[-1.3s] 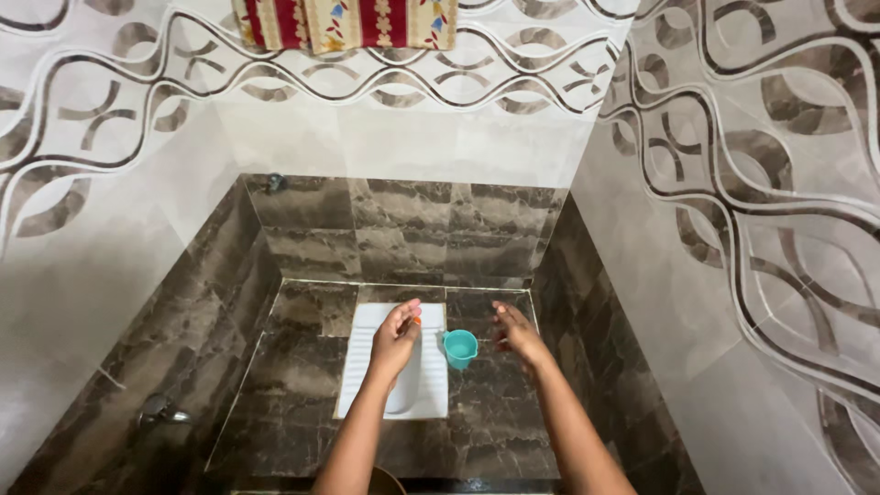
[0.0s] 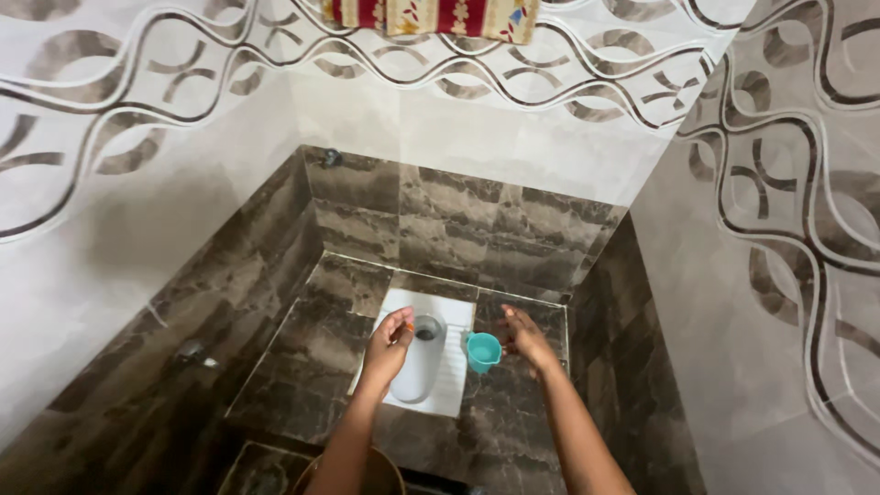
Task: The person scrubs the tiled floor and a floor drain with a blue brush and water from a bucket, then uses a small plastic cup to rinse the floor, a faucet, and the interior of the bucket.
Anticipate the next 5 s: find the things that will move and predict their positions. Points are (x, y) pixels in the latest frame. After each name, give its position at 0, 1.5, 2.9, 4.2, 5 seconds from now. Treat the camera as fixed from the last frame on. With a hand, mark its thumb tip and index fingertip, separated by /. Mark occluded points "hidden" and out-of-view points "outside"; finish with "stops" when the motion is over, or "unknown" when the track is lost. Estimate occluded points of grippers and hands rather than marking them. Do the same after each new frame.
left hand: (411, 327)/(411, 310) (446, 310)/(451, 298) (434, 329)/(441, 325) (460, 354)/(465, 349) (460, 382)/(462, 370)
right hand: (510, 312)/(503, 308) (571, 355)/(563, 351) (522, 415)/(522, 414) (499, 381)/(503, 385) (473, 393)/(484, 386)

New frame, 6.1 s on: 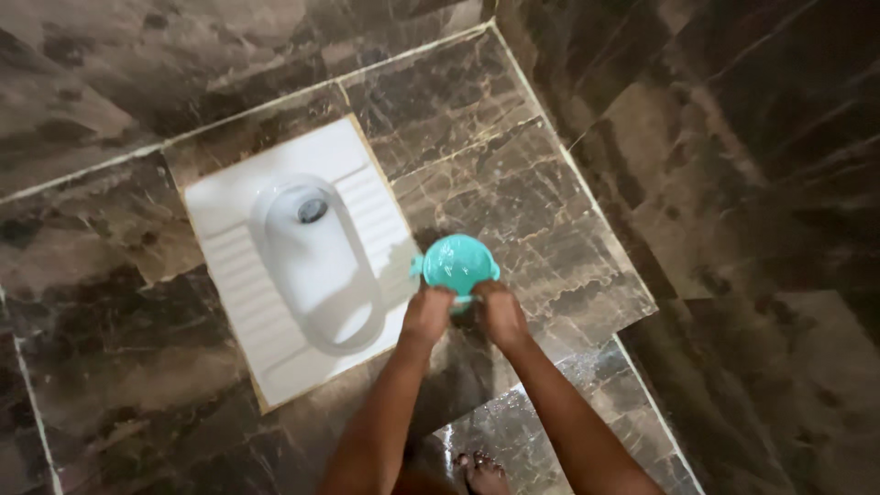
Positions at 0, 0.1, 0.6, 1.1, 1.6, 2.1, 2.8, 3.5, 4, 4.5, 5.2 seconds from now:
teal plastic mug: (458, 268) (467, 289) (583, 326) hidden hidden hidden hidden hidden hidden hidden hidden
left hand: (444, 300)/(451, 297) (447, 321)/(454, 317) (515, 298)/(498, 291) (513, 339)/(492, 320) (761, 420)/(772, 406) outside unknown
right hand: (481, 302)/(474, 293) (493, 322)/(486, 311) (565, 178)/(539, 167) (599, 189)/(555, 192) (879, 137)/(816, 111) outside/(876, 288) outside outside unknown

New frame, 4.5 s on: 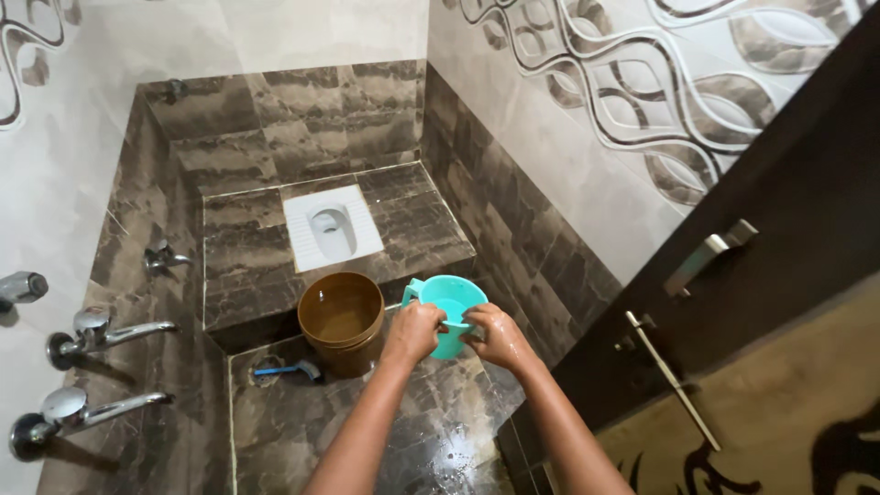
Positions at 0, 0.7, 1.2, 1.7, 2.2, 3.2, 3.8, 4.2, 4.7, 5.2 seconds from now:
teal plastic mug: (450, 312) (488, 342) (466, 404) (445, 438) (510, 424) (586, 395) (560, 397) (528, 403) (457, 425) (400, 442)
dark door with patterned wood panel: (749, 371) (749, 371) (749, 371) (749, 371) (749, 371) (821, 370) (803, 382) (622, 413) stops
left hand: (439, 325)/(443, 326) (481, 362)/(481, 362) (460, 429)/(461, 426) (435, 470)/(442, 468) (503, 452)/(504, 453) (581, 424)/(581, 421) (556, 424)/(556, 423) (525, 430)/(530, 429) (453, 460)/(458, 453) (405, 484)/(408, 473)
right hand: (464, 342)/(465, 323) (505, 374)/(501, 354) (485, 434)/(483, 421) (494, 454)/(479, 416) (536, 441)/(539, 397) (613, 417)/(617, 370) (620, 410)/(636, 371) (554, 427)/(547, 381) (474, 455)/(472, 455) (423, 478)/(418, 479)

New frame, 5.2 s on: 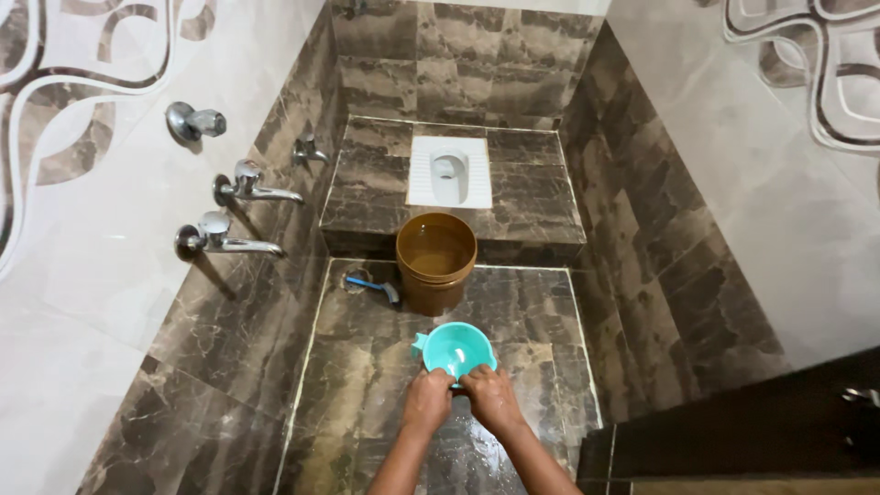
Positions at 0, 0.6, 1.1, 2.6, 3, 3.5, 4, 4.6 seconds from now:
teal plastic mug: (457, 353) (429, 335) (440, 299) (442, 245) (441, 252) (450, 307) (462, 369) (460, 415)
brown plastic bucket: (436, 260) (436, 260) (436, 260) (437, 226) (436, 235) (447, 280) (460, 336) (459, 377)
left hand: (448, 390)/(454, 382) (423, 366)/(428, 361) (439, 325)/(437, 321) (431, 262)/(434, 259) (430, 270)/(431, 268) (438, 328)/(440, 327) (453, 400)/(451, 394) (448, 445)/(448, 440)
right hand: (467, 390)/(462, 389) (434, 368)/(434, 360) (449, 324)/(448, 322) (451, 264)/(447, 260) (449, 270)/(446, 269) (455, 323)/(453, 324) (464, 388)/(464, 388) (464, 444)/(463, 439)

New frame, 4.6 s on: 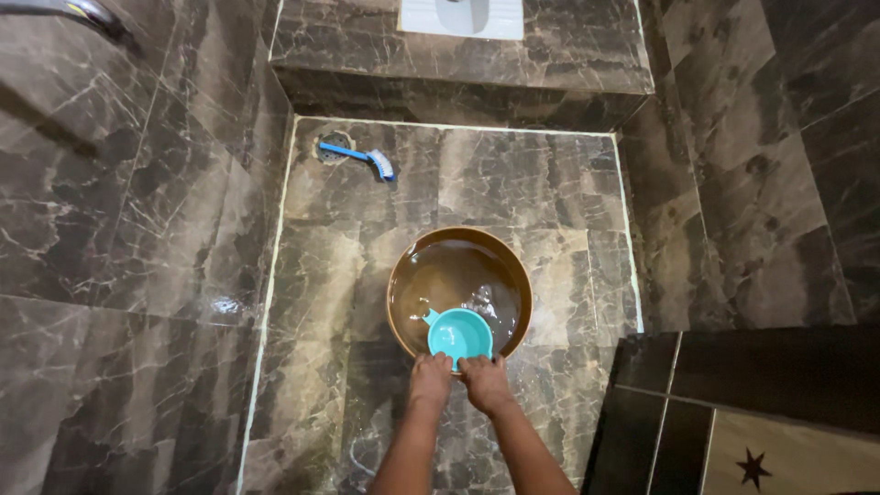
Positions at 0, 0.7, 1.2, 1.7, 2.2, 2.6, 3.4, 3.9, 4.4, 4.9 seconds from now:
teal plastic mug: (459, 338) (455, 378) (455, 484) outside outside outside outside outside outside outside
brown plastic bucket: (459, 296) (450, 339) (445, 442) outside outside outside stops
left hand: (444, 372)/(445, 366) (448, 417)/(442, 409) outside outside outside outside outside outside outside outside
right hand: (463, 375)/(462, 368) (464, 417)/(461, 411) outside outside outside outside outside outside outside outside

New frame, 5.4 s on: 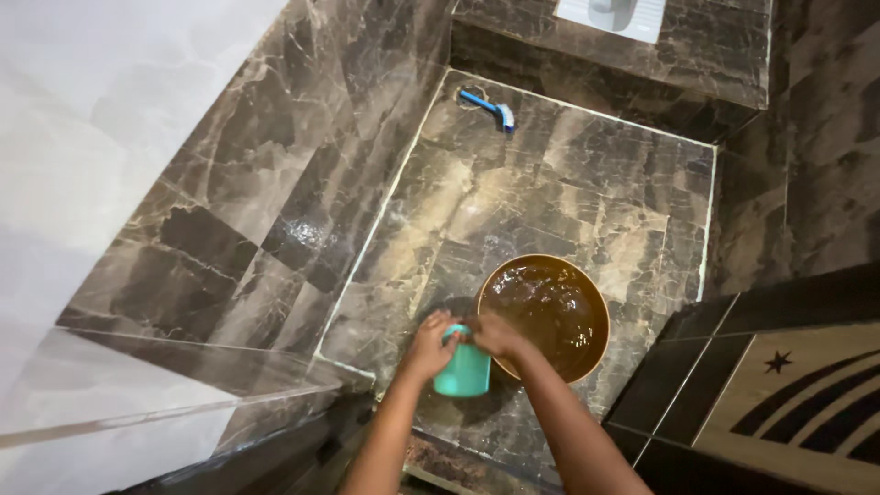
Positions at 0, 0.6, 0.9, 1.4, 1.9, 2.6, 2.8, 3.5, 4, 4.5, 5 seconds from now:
teal plastic mug: (463, 364) (527, 307) (533, 326) (546, 338) (565, 323) (545, 400) (514, 411) (492, 428) (528, 442) (599, 406) (552, 337)
left hand: (457, 331)/(459, 318) (514, 341)/(509, 300) (521, 365)/(512, 321) (521, 364)/(513, 329) (524, 359)/(515, 345) (501, 371)/(515, 360) (495, 397)/(484, 385) (492, 418)/(498, 407) (552, 426)/(554, 413) (569, 379)/(591, 362) (521, 370)/(512, 348)
right hand: (458, 338)/(462, 325) (544, 310)/(540, 310) (547, 337)/(544, 335) (529, 350)/(533, 339) (553, 346)/(549, 339) (533, 445)/(531, 428) (506, 452)/(502, 438) (473, 443)/(480, 436) (545, 428)/(548, 422) (620, 383)/(623, 389) (550, 366)/(548, 358)

